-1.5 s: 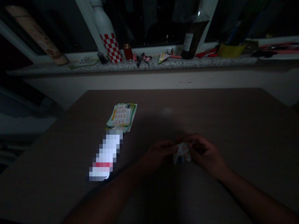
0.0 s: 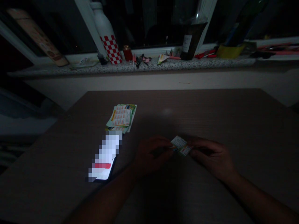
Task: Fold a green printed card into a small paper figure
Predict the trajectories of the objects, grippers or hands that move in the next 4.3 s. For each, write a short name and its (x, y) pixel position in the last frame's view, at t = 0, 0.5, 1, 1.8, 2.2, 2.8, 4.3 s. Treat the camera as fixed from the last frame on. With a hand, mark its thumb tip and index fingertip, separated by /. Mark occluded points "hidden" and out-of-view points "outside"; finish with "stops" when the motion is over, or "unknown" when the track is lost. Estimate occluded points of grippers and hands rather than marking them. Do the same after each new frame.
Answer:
folded green printed card: (181, 146) (180, 144) (178, 141) (180, 144) (178, 145) (180, 158) (185, 152)
left hand: (172, 153)/(174, 147) (171, 150)/(173, 145) (172, 147)/(172, 146) (175, 146)/(173, 151) (174, 145)/(170, 150) (176, 152)/(168, 153) (179, 156)/(180, 154)
right hand: (189, 152)/(188, 146) (189, 150)/(187, 146) (187, 145)/(187, 147) (185, 145)/(190, 152) (186, 146)/(188, 149) (188, 156)/(179, 151) (187, 155)/(184, 154)

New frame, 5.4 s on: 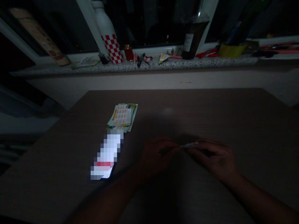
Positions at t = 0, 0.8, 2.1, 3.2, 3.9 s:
folded green printed card: (188, 146) (186, 149) (180, 148) (179, 155) (181, 153)
left hand: (178, 150)/(179, 149) (180, 154)/(183, 152) (178, 152)/(177, 151) (176, 150)/(176, 155) (175, 149)/(176, 149)
right hand: (190, 152)/(189, 149) (187, 155)/(183, 152) (185, 153)/(185, 153) (184, 154)/(184, 157) (186, 153)/(186, 156)

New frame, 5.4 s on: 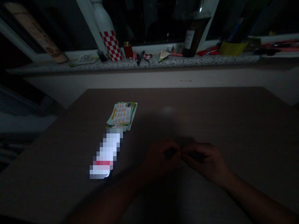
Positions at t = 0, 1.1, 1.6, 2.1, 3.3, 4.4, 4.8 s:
folded green printed card: (181, 154) (180, 152) (180, 149) (180, 145) (179, 152) (180, 155) (180, 155)
left hand: (179, 154)/(180, 156) (179, 149)/(179, 148) (178, 148)/(178, 149) (178, 146)/(177, 146) (178, 148)/(178, 149) (178, 148)/(178, 149) (179, 150)/(179, 150)
right hand: (182, 155)/(180, 158) (182, 149)/(180, 150) (183, 149)/(182, 150) (184, 147)/(182, 146) (182, 151)/(181, 151) stops

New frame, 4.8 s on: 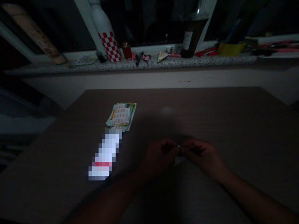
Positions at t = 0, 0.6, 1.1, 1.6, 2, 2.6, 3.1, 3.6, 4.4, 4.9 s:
folded green printed card: (179, 156) (181, 154) (181, 146) (183, 145) (181, 144) (181, 147) (180, 147) (177, 142) (176, 144) (176, 145)
left hand: (179, 150)/(179, 150) (180, 150)/(179, 151) (178, 149)/(178, 148) (175, 151)/(176, 151) (172, 148)/(174, 145) (175, 150)/(176, 149) (179, 149)/(179, 149) (178, 148)/(176, 136) (177, 151)/(178, 139) (178, 152)/(179, 139)
right hand: (180, 150)/(180, 152) (182, 148)/(183, 151) (182, 147)/(182, 148) (184, 148)/(183, 144) (186, 147)/(185, 144) (190, 151)/(188, 153) (186, 150)/(186, 150) (187, 149)/(183, 146) (183, 151)/(181, 143) (185, 149)/(181, 142)

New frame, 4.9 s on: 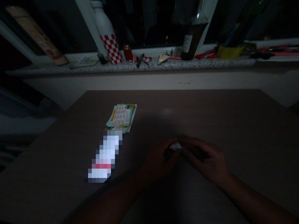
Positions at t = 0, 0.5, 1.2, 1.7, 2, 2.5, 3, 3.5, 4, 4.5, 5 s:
left hand: (178, 154)/(179, 141) (178, 155)/(181, 142) (178, 154)/(182, 141) (176, 151)/(177, 137) (175, 153)/(174, 134) (174, 160)/(176, 144) (177, 162)/(177, 147) (177, 159)/(177, 145) (177, 151)/(177, 151) (173, 147)/(175, 148) (172, 143)/(174, 143)
right hand: (185, 151)/(181, 144) (185, 153)/(182, 142) (188, 151)/(178, 148) (185, 152)/(174, 143) (183, 154)/(170, 143) (177, 163)/(167, 155) (174, 171)/(169, 158) (178, 159)/(174, 145) (174, 156)/(174, 154) (175, 153)/(178, 159) (175, 150)/(178, 155)

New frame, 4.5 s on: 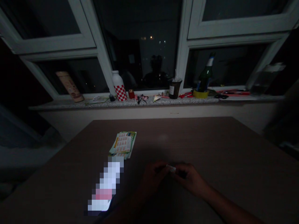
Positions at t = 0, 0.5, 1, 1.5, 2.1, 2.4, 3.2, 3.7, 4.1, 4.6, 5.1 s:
folded green printed card: (171, 169) (172, 166) (172, 166) (174, 168) (175, 174) (175, 174) (173, 168) (174, 165) (174, 170) (175, 173) (174, 173)
right hand: (171, 174)/(175, 180) (171, 171)/(175, 176) (172, 171)/(175, 176) (172, 172)/(177, 177) (173, 169)/(176, 177) (174, 167)/(177, 176) (173, 165)/(174, 172) (173, 170)/(176, 176) (173, 170)/(178, 178) (174, 167)/(178, 178) (174, 168)/(176, 177)

